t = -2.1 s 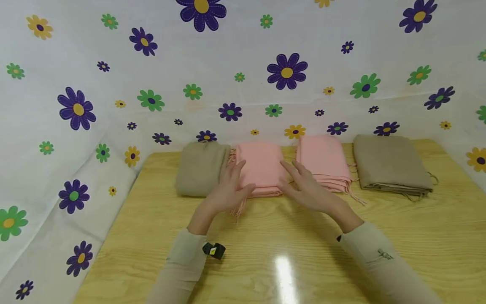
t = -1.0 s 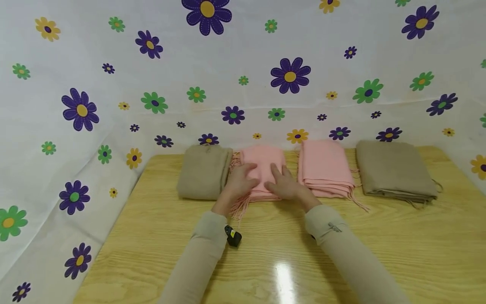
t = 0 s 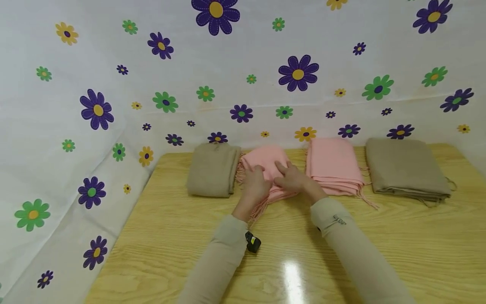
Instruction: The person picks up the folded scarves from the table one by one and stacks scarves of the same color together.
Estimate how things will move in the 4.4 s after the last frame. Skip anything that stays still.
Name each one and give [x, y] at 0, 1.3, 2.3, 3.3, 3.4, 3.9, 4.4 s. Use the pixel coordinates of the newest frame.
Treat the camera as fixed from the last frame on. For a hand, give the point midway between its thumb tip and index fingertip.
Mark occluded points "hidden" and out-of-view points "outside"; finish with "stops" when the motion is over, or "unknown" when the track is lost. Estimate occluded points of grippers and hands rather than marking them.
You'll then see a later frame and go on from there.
left hand: [257, 174] [255, 158] [255, 159] [252, 160] stops
right hand: [266, 167] [263, 178] [264, 179] unknown

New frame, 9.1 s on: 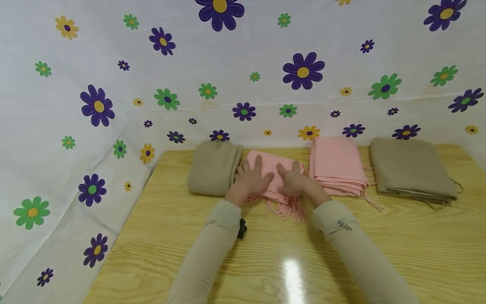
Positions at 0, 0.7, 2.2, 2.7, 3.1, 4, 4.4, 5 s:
left hand: [257, 162] [255, 164] [250, 162] [246, 161] [247, 160] [253, 164] [252, 166] [252, 169]
right hand: [268, 174] [270, 173] [279, 162] [280, 164] [279, 164] [277, 168] [276, 171] [276, 175]

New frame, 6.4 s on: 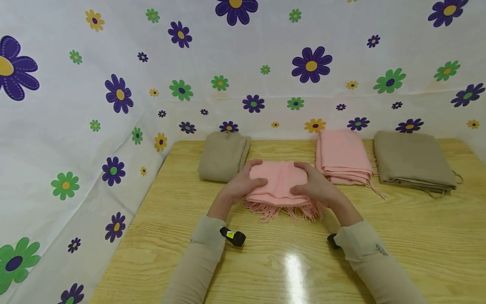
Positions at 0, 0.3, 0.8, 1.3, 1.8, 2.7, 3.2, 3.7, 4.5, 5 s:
folded pink fringed scarf: [279, 182] [278, 183] [282, 181] [282, 186] [277, 190] [272, 201] [273, 206] [272, 210] [271, 214] [271, 215]
left hand: [256, 169] [256, 169] [253, 165] [253, 170] [249, 173] [246, 182] [246, 188] [247, 193] [247, 197] [247, 198]
right hand: [282, 174] [283, 173] [291, 167] [291, 171] [286, 176] [282, 189] [281, 194] [281, 199] [280, 202] [281, 204]

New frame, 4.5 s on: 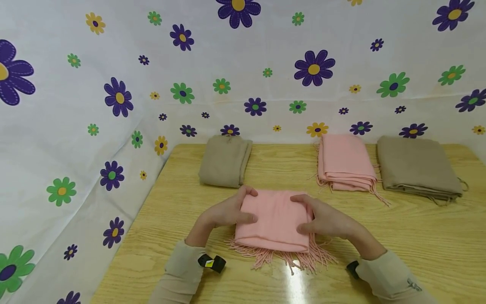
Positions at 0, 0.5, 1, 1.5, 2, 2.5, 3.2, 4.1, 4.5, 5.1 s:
left hand: [249, 202] [249, 203] [249, 203] [247, 204] [246, 198] [262, 171] [295, 150] [312, 155] [316, 157] [316, 160]
right hand: [282, 208] [283, 209] [285, 209] [287, 210] [300, 203] [320, 178] [340, 157] [338, 153] stops

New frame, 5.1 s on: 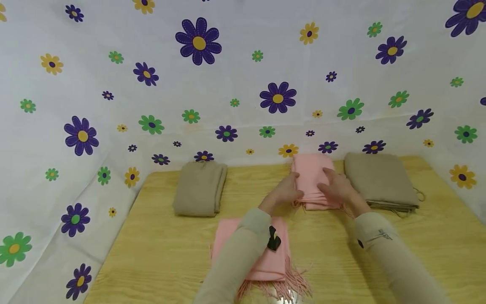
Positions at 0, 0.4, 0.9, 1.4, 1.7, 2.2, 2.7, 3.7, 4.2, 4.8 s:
left hand: [290, 180] [290, 182] [291, 186] [292, 189] [292, 190] [291, 186] [287, 168] [288, 172] stops
right hand: [309, 174] [307, 173] [306, 174] [305, 176] [304, 175] [305, 176] [300, 179] [297, 183] stops

